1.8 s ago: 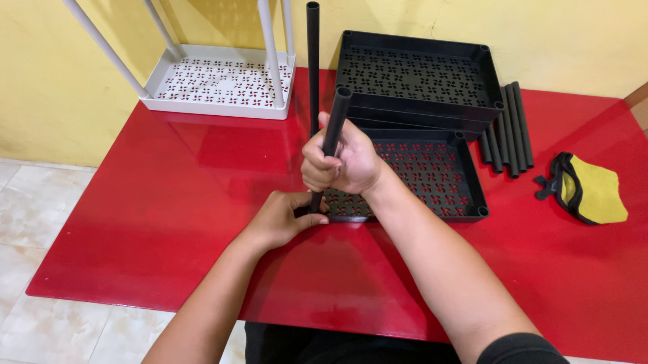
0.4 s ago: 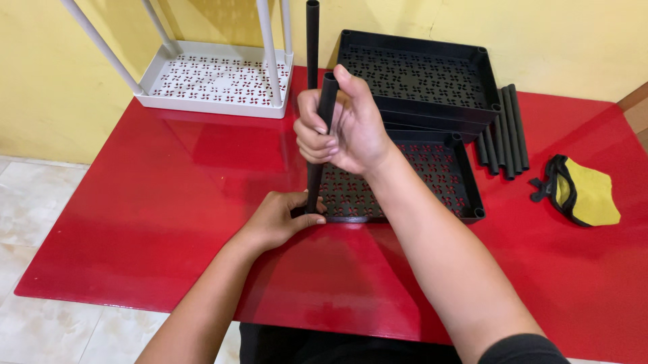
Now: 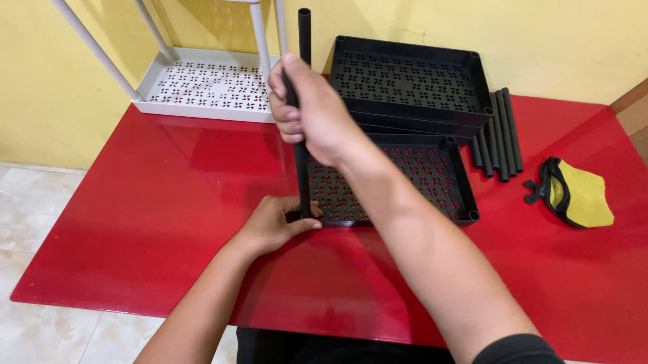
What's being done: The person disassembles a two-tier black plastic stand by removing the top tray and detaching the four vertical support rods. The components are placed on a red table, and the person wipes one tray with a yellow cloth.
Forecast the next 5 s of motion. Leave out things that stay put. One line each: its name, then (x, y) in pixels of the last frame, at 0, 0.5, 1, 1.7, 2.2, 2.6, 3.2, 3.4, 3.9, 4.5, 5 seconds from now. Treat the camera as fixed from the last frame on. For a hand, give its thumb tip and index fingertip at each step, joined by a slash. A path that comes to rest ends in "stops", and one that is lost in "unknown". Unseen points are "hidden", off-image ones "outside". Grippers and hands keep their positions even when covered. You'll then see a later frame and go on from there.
black plastic rod: (298, 142) (309, 172) (314, 170) (351, 144) (434, 108) (529, 119) (499, 145) (494, 148) (491, 142) hidden hidden
left hand: (318, 224)/(315, 212) (318, 225)/(316, 212) (318, 223)/(316, 213) (319, 223)/(317, 210) (320, 219)/(315, 208) (363, 206)/(360, 186) (391, 123)/(404, 95) (383, 123)/(402, 92) (376, 124)/(392, 95) (367, 154)/(381, 135) (309, 140)/(302, 118)
right hand: (289, 55)/(284, 95) (324, 113)/(319, 167) (297, 203)/(306, 193) (315, 204)/(312, 195) (395, 172)/(403, 130) (509, 153)/(541, 125) (496, 160)/(510, 140) (490, 162)/(502, 141) (487, 157)/(503, 139) (473, 175)/(509, 132) (474, 170)/(501, 133)

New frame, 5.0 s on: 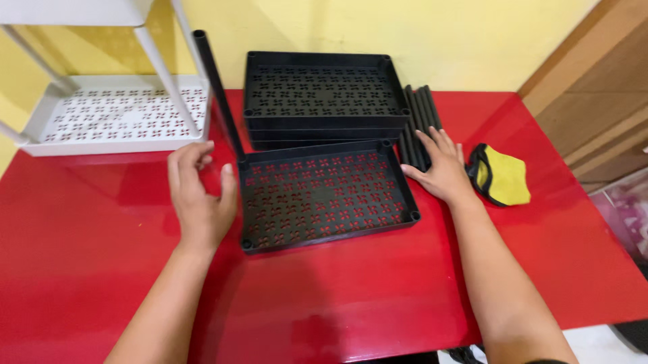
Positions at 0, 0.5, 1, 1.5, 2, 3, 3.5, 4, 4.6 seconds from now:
black plastic rod: (221, 96) (221, 99) (234, 107) (238, 113) (240, 114) (238, 133) (240, 135) (244, 130) (242, 139)
black perforated tray: (324, 195) (323, 196) (333, 204) (340, 204) (339, 206) (349, 222) stops
left hand: (224, 168)/(210, 147) (244, 164)/(237, 144) (245, 166)/(245, 157) (251, 170)/(246, 163) (253, 174)/(248, 165) (250, 86)/(249, 130) (240, 83)/(255, 115) (265, 105)/(260, 144) (268, 123)/(251, 153)
right hand: (402, 170)/(420, 132) (401, 156)/(403, 137) (368, 178)/(365, 146) (273, 184)/(260, 163) (274, 179)/(263, 167) (264, 195)/(273, 184) (267, 192)/(269, 182) (263, 194)/(275, 185) (265, 193)/(277, 185)

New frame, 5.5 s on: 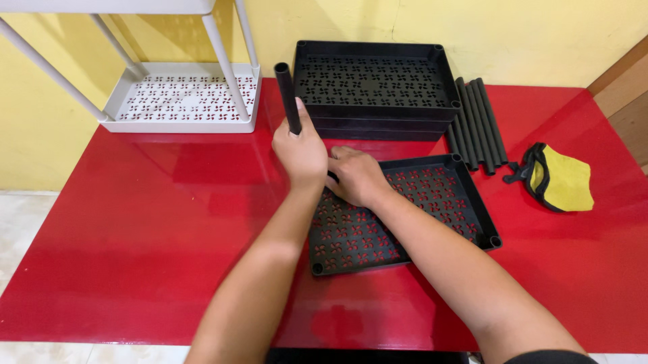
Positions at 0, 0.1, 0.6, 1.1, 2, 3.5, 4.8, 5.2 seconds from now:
black plastic rod: (293, 119) (286, 121) (299, 118) (298, 116) (301, 115) (303, 107) (305, 114) (307, 122)
left hand: (299, 101)/(310, 130) (294, 103)/(308, 129) (329, 128)/(307, 150) (308, 110)/(313, 143) (310, 163)/(312, 152) (315, 165)/(306, 153) (315, 172)/(307, 157) (315, 189)/(307, 173)
right hand: (323, 179)/(328, 170) (323, 179)/(329, 170) (316, 179)/(323, 167) (322, 178)/(326, 168) (315, 180)/(325, 169) (316, 180)/(327, 170) (316, 180)/(326, 169) (315, 177)/(312, 154)

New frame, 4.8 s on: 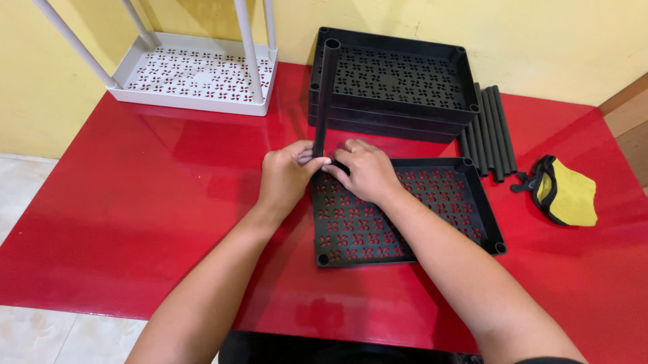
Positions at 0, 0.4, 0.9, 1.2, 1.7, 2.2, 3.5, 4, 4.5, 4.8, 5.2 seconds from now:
black plastic rod: (325, 101) (326, 110) (336, 112) (346, 110) (333, 107) (330, 111) (336, 104) (347, 106) (341, 103) (334, 99) (333, 103)
black perforated tray: (403, 210) (404, 212) (403, 218) (406, 218) (399, 226) (393, 231) stops
left hand: (328, 162)/(321, 146) (325, 179)/(319, 162) (327, 178)/(320, 164) (327, 178)/(321, 163) (326, 177)/(321, 165) (326, 178)/(319, 165) (324, 170)/(325, 157) (326, 175)/(320, 166) (329, 175)/(324, 162) stops
right hand: (327, 170)/(338, 160) (328, 166)/(327, 143) (362, 76)/(338, 118) (391, 65)/(355, 119) (365, 55)/(341, 116) (356, 33)/(334, 87) (319, 131)/(319, 134) (319, 119)/(333, 147) (311, 124)/(324, 148) (313, 164)/(324, 150) (313, 162)/(326, 153)

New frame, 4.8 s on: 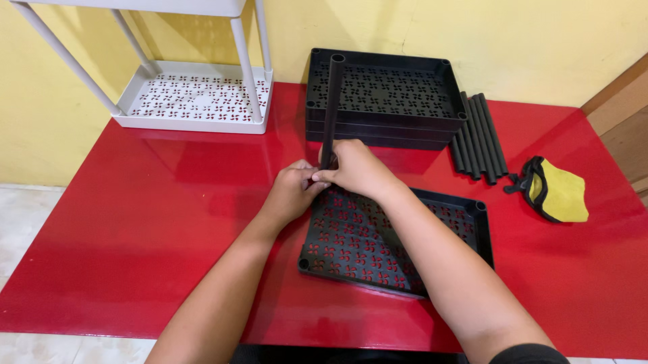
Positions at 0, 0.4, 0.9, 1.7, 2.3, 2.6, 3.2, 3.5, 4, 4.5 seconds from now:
black plastic rod: (330, 115) (330, 119) (331, 119) (332, 121) (338, 125) (335, 129) (332, 126) (332, 126) (324, 124) (309, 113)
left hand: (327, 185)/(322, 180) (326, 185)/(325, 176) (328, 187)/(323, 179) (330, 185)/(321, 175) (329, 186)/(324, 175) (330, 187)/(322, 178) (330, 186)/(321, 175) (308, 121)/(337, 110) (324, 77)/(335, 110) (301, 57)/(313, 93)
right hand: (314, 177)/(323, 163) (313, 176)/(325, 166) (315, 178)/(325, 168) (314, 151)/(326, 135) (322, 150)/(330, 145) (327, 157)/(326, 153) (344, 194)/(343, 161) (339, 185)/(340, 176) stops

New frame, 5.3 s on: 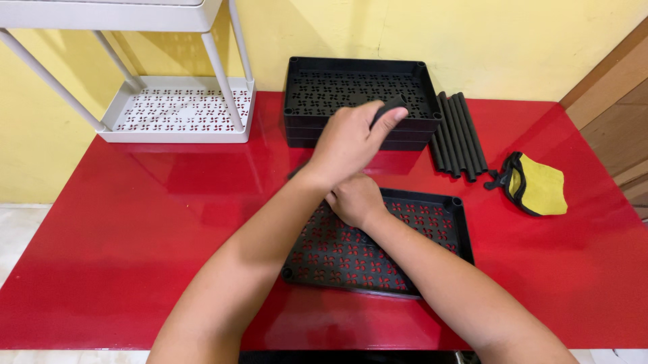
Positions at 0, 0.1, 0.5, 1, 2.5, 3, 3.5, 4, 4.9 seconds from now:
black plastic rod: (349, 136) (347, 134) (305, 123) (438, 75) (487, 128) (480, 127) (487, 129) (481, 127) (479, 125)
left hand: (398, 104)/(376, 118) (395, 102)/(375, 119) (270, 67)/(299, 94) (360, 131)/(354, 104) (341, 137)/(351, 120) stops
right hand: (324, 190)/(328, 187) (325, 191)/(335, 190) (336, 188)/(327, 156) (441, 111)/(443, 106) (480, 170)/(493, 130) (473, 185)/(483, 133) (458, 180)/(473, 126) (456, 174)/(462, 132) (440, 170)/(442, 138)

